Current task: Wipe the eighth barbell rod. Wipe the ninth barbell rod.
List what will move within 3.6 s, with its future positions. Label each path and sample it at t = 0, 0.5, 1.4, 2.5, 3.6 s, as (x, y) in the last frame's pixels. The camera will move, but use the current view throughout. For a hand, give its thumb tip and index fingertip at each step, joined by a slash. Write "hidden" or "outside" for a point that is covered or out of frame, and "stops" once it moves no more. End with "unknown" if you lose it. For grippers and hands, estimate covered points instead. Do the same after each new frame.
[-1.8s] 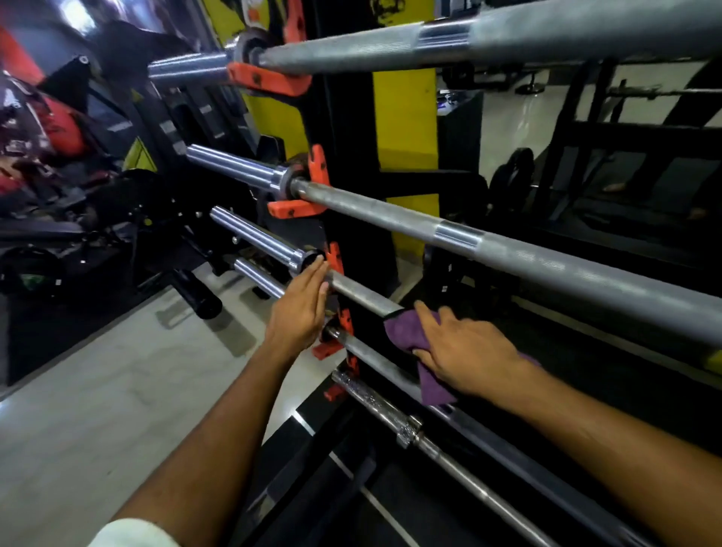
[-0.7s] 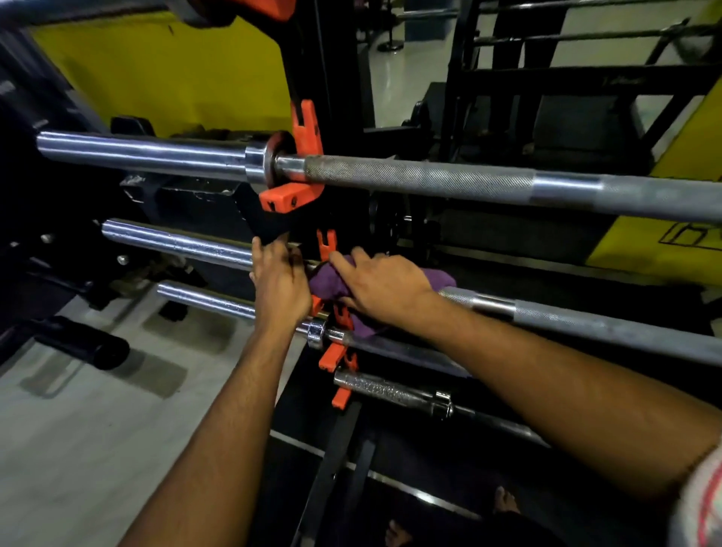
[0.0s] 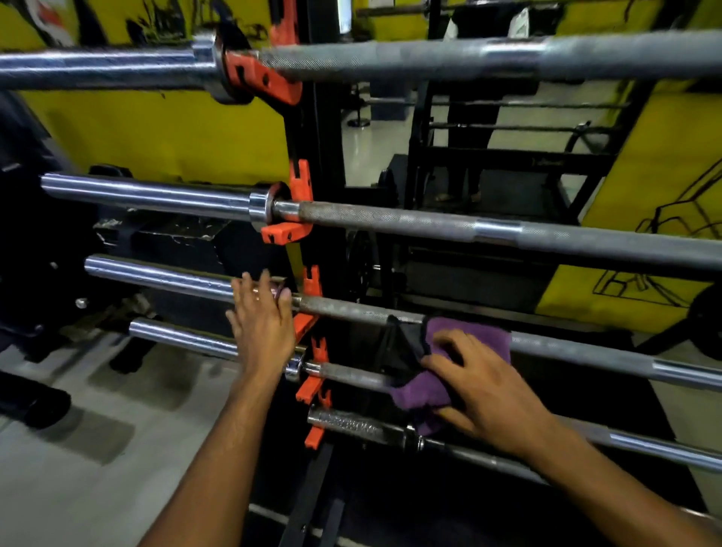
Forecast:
purple cleaning cloth: (442, 361) outside outside outside (315, 431)
left hand: (280, 290)/(265, 275) outside outside outside (266, 468)/(321, 455)
right hand: (431, 412)/(425, 363) outside outside outside (342, 463)/(321, 418)

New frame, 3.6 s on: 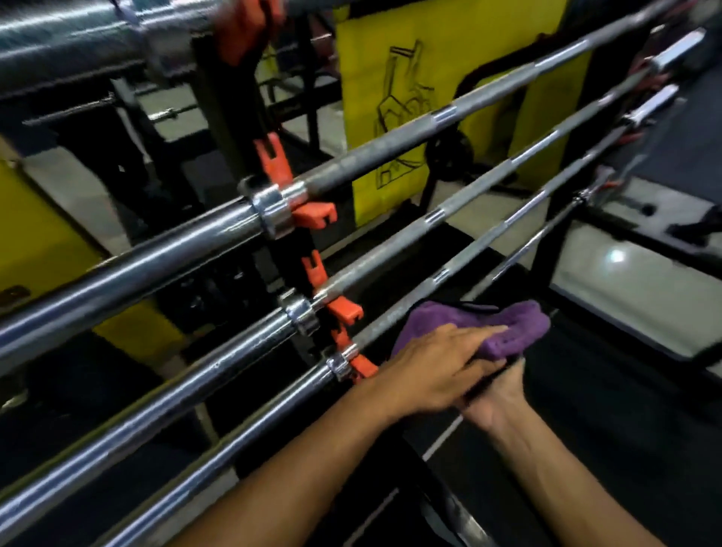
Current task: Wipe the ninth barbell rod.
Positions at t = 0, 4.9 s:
purple cleaning cloth: (474, 329) (431, 220)
left hand: (501, 364)/(504, 326) (318, 307)/(328, 269)
right hand: (498, 329)/(456, 328) (434, 228)/(417, 220)

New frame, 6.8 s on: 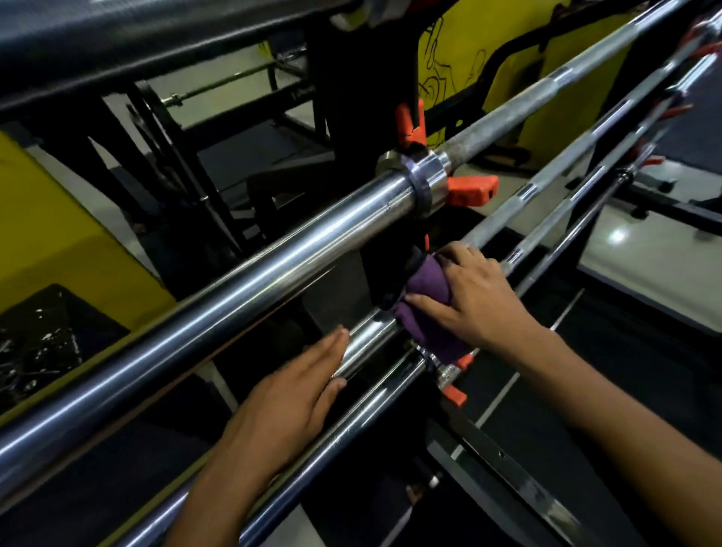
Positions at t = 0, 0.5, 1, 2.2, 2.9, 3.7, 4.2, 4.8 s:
purple cleaning cloth: (429, 305) (472, 323) (391, 286) (435, 364) (434, 342) (464, 389) (490, 525) outside
left hand: (345, 382)/(352, 328) (342, 379)/(348, 325) (344, 382)/(348, 331) (344, 380)/(351, 330) (344, 378)/(347, 331) (346, 376)/(349, 329) outside outside
right hand: (407, 294)/(431, 270) (437, 307)/(469, 296) (363, 303)/(381, 285) (482, 348)/(439, 333) (455, 309)/(436, 324) (458, 350)/(463, 383) (494, 468)/(474, 469) outside/(441, 531)

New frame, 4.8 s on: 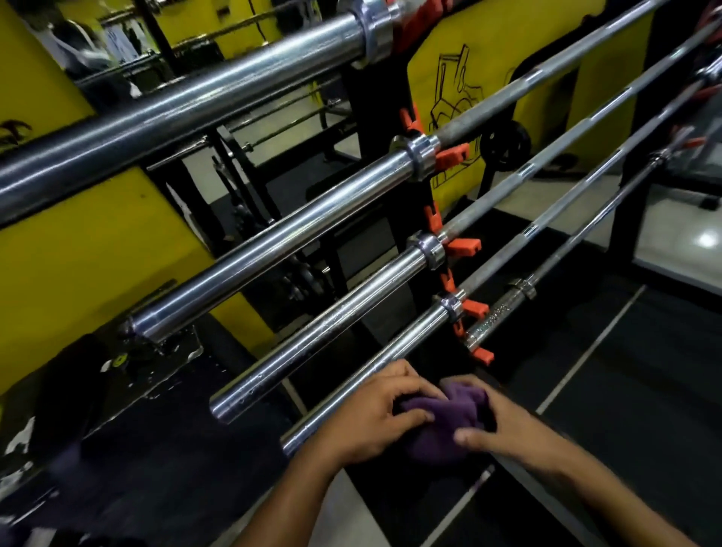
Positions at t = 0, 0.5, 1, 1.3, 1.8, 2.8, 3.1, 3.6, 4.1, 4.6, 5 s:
purple cleaning cloth: (443, 420) (415, 373) (393, 272) (390, 284) (398, 267) (365, 342) (404, 294) (355, 321) (356, 323) (346, 342) (341, 309)
left hand: (431, 412)/(445, 399) (292, 384)/(301, 333) (291, 379)/(297, 330) (289, 380)/(295, 331) (287, 382)/(293, 332) (285, 380)/(291, 329) (284, 380)/(285, 330) (286, 383)/(295, 333) (286, 381)/(296, 331) (284, 382)/(295, 330) (222, 403)/(261, 359)
right hand: (452, 436)/(446, 390) (414, 334)/(423, 318) (353, 276)/(373, 257) (342, 281)/(353, 276) (369, 265)/(379, 259) (392, 313)/(379, 308) (432, 272)/(405, 269) (383, 304)/(362, 298) (389, 307)/(370, 299) (372, 314)/(343, 304) (350, 308)/(359, 288)

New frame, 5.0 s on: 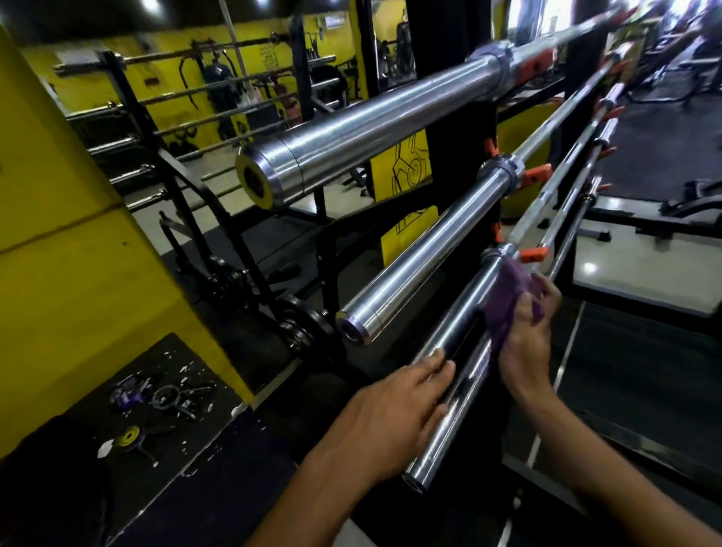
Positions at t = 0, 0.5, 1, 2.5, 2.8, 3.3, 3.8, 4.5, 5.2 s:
purple cleaning cloth: (508, 299) (473, 336) (472, 331) (439, 383) (427, 396) (438, 508) (517, 433) (551, 361) (478, 303)
left hand: (451, 401)/(460, 353) (424, 294)/(424, 237) (414, 287)/(420, 238) (411, 285)/(418, 238) (412, 286)/(418, 239) (418, 298)/(431, 253) (486, 412)/(479, 397) (530, 371)/(535, 340) (428, 391)/(434, 348)
right hand: (524, 294)/(525, 276) (418, 348)/(427, 325) (425, 329)/(434, 317) (370, 408)/(380, 386) (369, 416)/(373, 392) (452, 454)/(433, 449) (534, 376)/(527, 366) (554, 362)/(528, 358) (486, 281)/(469, 291)

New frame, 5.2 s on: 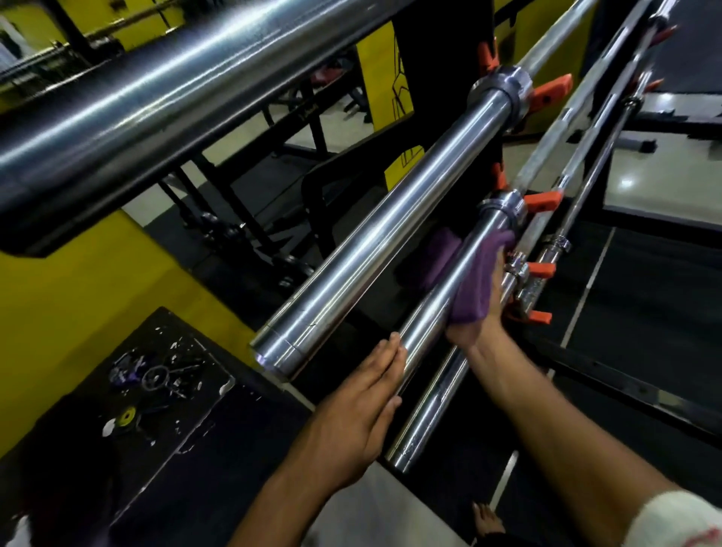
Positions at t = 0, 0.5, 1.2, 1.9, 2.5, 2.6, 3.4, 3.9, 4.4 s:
purple cleaning cloth: (468, 273) (473, 265) (464, 309) (431, 325) (424, 348) (408, 394) (346, 459) outside outside
left hand: (396, 395)/(403, 344) (396, 394)/(404, 344) (406, 433)/(411, 359) (344, 317)/(357, 238) (345, 315)/(354, 236) (343, 315)/(350, 236) (345, 312)/(352, 235) (352, 324)/(360, 242) outside
right hand: (479, 245)/(457, 259) (472, 258)/(456, 260) (487, 276)/(446, 282) (441, 284)/(427, 294) (437, 320)/(413, 323) (416, 355)/(385, 358) (370, 420)/(334, 423) (476, 530)/(433, 505) outside

